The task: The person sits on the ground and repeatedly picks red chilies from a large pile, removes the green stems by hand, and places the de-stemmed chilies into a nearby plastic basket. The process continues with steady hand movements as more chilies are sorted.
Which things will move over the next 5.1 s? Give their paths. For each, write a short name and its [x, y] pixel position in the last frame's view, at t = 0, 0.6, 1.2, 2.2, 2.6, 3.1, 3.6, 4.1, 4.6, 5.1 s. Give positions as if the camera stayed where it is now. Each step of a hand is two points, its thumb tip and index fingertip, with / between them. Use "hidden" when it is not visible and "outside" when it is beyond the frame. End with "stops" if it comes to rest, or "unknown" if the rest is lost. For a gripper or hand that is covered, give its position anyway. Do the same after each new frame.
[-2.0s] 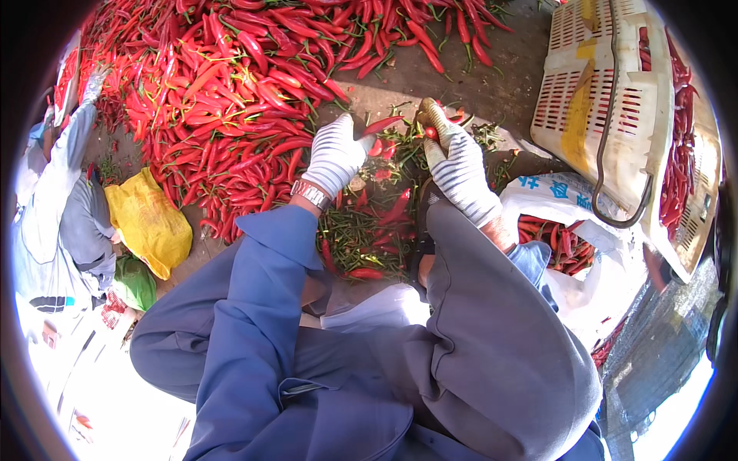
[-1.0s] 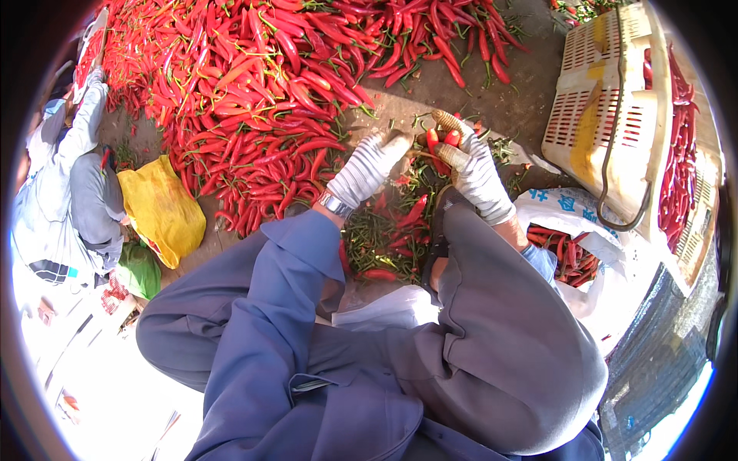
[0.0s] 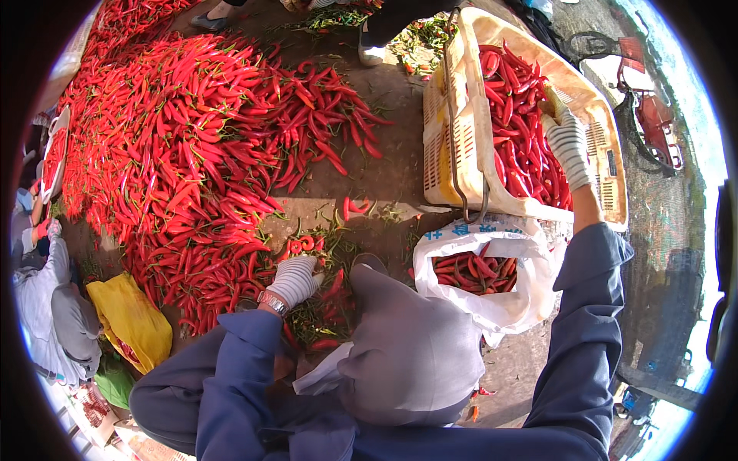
curved red chili: hidden hidden hidden [401, 207] [362, 243] [359, 258] [340, 265] [347, 259] [353, 244] [413, 204]
left hand: [322, 275]/[312, 267] [318, 282]/[307, 277] [317, 279]/[308, 273] [389, 197]/[384, 199] [348, 221]/[354, 235] [348, 227]/[357, 243] [331, 238]/[337, 246] [331, 235]/[334, 240] [325, 215]/[342, 220] [401, 175]/[403, 174]
right hand: [545, 117]/[544, 90] [495, 71]/[491, 63] [525, 76]/[521, 48] [469, 79]/[461, 49] [498, 75]/[481, 54] [481, 66]/[472, 51] [479, 77]/[470, 65] [519, 140]/[509, 111] [530, 140]/[535, 111] [441, 199]/[450, 135]

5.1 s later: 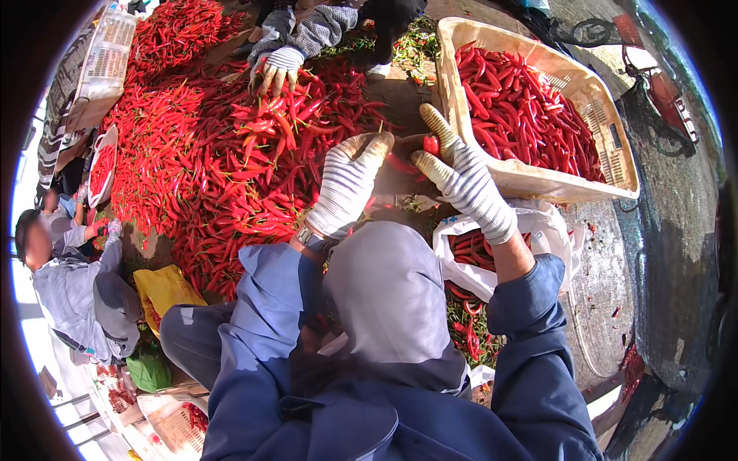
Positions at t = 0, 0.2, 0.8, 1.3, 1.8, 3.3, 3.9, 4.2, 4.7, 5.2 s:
curved red chili: [400, 164] [404, 166] [415, 173] [413, 177] [426, 180] hidden hidden [425, 166] hidden hidden
red chili: [431, 145] [411, 152] [445, 166] [446, 173] hidden hidden hidden [447, 167] hidden hidden
left hand: [386, 141]/[391, 144] [386, 138]/[394, 143] [375, 184]/[367, 184] [385, 173]/[378, 167] [416, 178]/[410, 167] [412, 181]/[407, 176] [412, 183]/[401, 180] [406, 208]/[398, 199] [415, 184]/[407, 171] [417, 165]/[418, 163]
right hand: [422, 159]/[423, 112] [404, 165]/[404, 119] [435, 180]/[438, 138] [437, 185]/[435, 140] [414, 199]/[419, 147] [420, 194]/[410, 157] [419, 201]/[411, 184] [442, 179]/[441, 139] [421, 190]/[417, 168] [424, 178]/[423, 165]

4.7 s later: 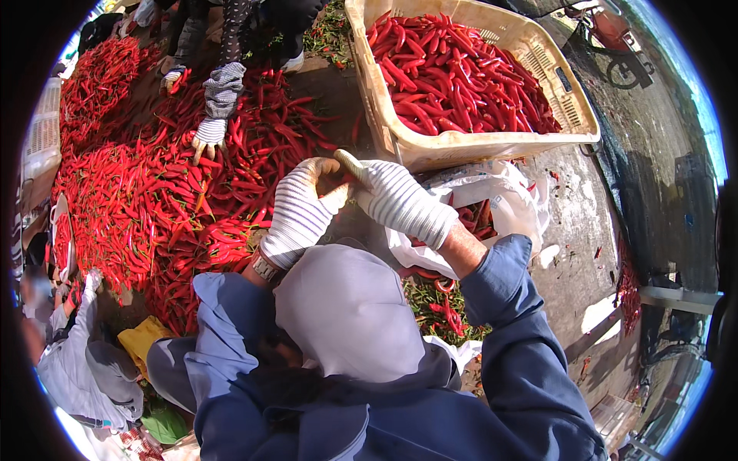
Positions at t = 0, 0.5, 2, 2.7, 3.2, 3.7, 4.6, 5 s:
long red chili: hidden hidden [499, 62] [378, 135] [373, 137] [386, 122] [399, 88] [357, 109]
left hand: [344, 184]/[333, 172] [338, 167]/[339, 163] [325, 201]/[325, 201] [348, 175]/[352, 172] [337, 160]/[356, 162] [345, 157]/[353, 158] [354, 174]/[356, 162] [326, 140]/[342, 139]
right hand: [350, 191]/[342, 166] [350, 178]/[346, 163] [504, 65]/[501, 55] [380, 145]/[372, 114] [372, 146]/[373, 110] [384, 128]/[394, 93] [405, 95]/[408, 56] [351, 119]/[359, 82]

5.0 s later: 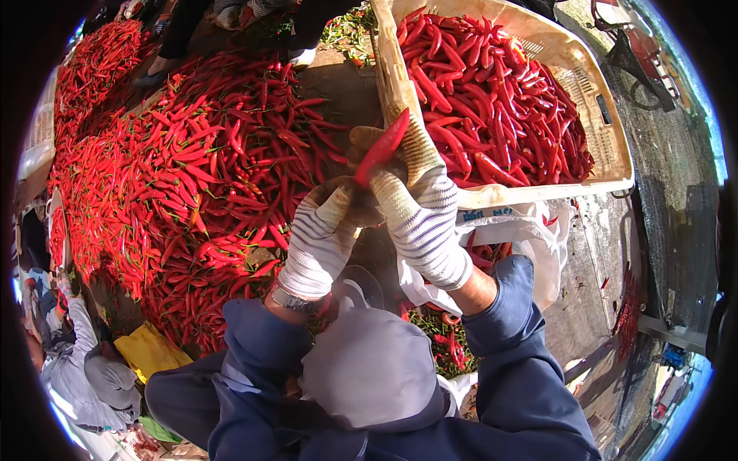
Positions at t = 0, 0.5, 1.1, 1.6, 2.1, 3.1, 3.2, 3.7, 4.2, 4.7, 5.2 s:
long red chili: [383, 148] [359, 179] [404, 175] hidden hidden hidden hidden hidden hidden hidden hidden
long red chili: hidden hidden hidden hidden hidden [519, 123] [530, 115] [416, 154] [310, 197] hidden hidden
left hand: [339, 186]/[360, 178] [329, 195]/[354, 171] [374, 231]/[393, 215] [386, 270]/[384, 266] [379, 263]/[386, 249] [389, 228]/[393, 226] [391, 217]/[398, 217] [370, 227]/[385, 207] [282, 266]/[273, 229] [268, 287]/[270, 263] [283, 297]/[291, 276]
right hand: [376, 170]/[389, 110] [369, 199]/[362, 137] [419, 179]/[405, 125] [512, 134]/[510, 107] [511, 143]/[508, 118] [515, 128]/[512, 106] [531, 118]/[528, 100] [423, 189]/[414, 117] [303, 276]/[279, 169] [304, 289]/[230, 266] [316, 292]/[251, 272]

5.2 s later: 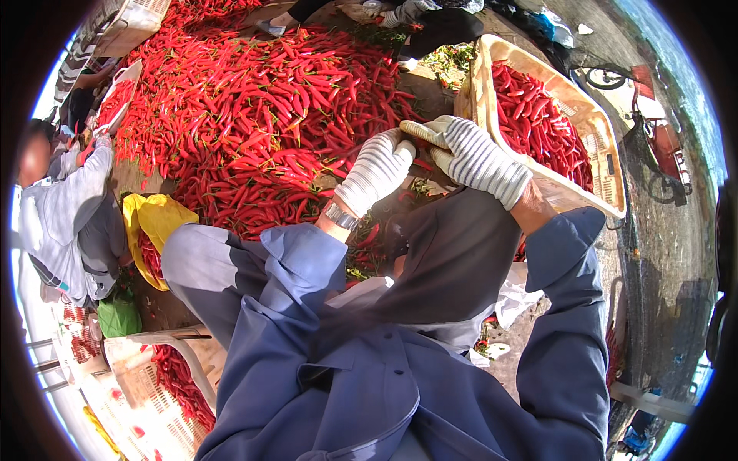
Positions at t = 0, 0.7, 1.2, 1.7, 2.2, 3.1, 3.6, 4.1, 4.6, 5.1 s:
left hand: [408, 149]/[413, 145] [422, 135]/[412, 127] [408, 124]/[402, 122] [404, 125]/[395, 115] [405, 128]/[399, 117] [388, 123]/[387, 124] [402, 130]/[396, 136] [398, 189]/[397, 186] [383, 214]/[374, 214] [379, 212]/[370, 215]
right hand: [435, 149]/[409, 118] [439, 146]/[413, 115] [426, 130]/[403, 101] [420, 128]/[399, 100] [421, 123]/[405, 96] [408, 142]/[388, 109] [413, 119]/[398, 89] [535, 118]/[539, 98] [526, 81]/[522, 67] [527, 78]/[521, 66]

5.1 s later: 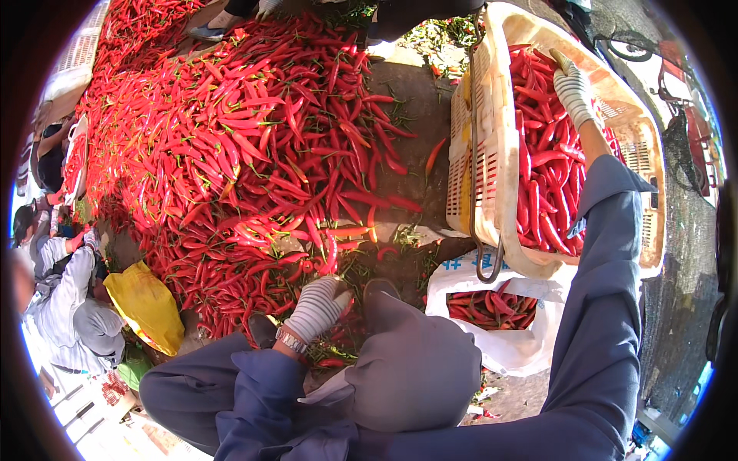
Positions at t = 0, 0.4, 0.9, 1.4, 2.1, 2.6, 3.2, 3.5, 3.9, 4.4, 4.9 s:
plump red chili: hidden [581, 83] [307, 335] hidden hidden hidden hidden hidden hidden hidden hidden
small red chili: hidden hidden hidden hidden hidden hidden hidden hidden [357, 287] [360, 263] [343, 266]
left hand: [349, 293]/[340, 291] [347, 289]/[341, 285] [290, 371]/[275, 327] [305, 307]/[299, 293] [336, 239]/[323, 245] [326, 270]/[322, 262] [345, 274]/[337, 274] [350, 276]/[338, 272] [351, 285]/[354, 282] [354, 305]/[344, 294] [334, 283]/[324, 278]
right hand: [558, 67]/[549, 47] [586, 99]/[572, 71] [337, 345]/[299, 289] [315, 277]/[277, 247] [328, 235]/[301, 205] [341, 265]/[309, 250] [348, 279]/[333, 259] [354, 286]/[341, 266] [361, 298]/[345, 270] [362, 272]/[354, 247] [350, 274]/[332, 252]

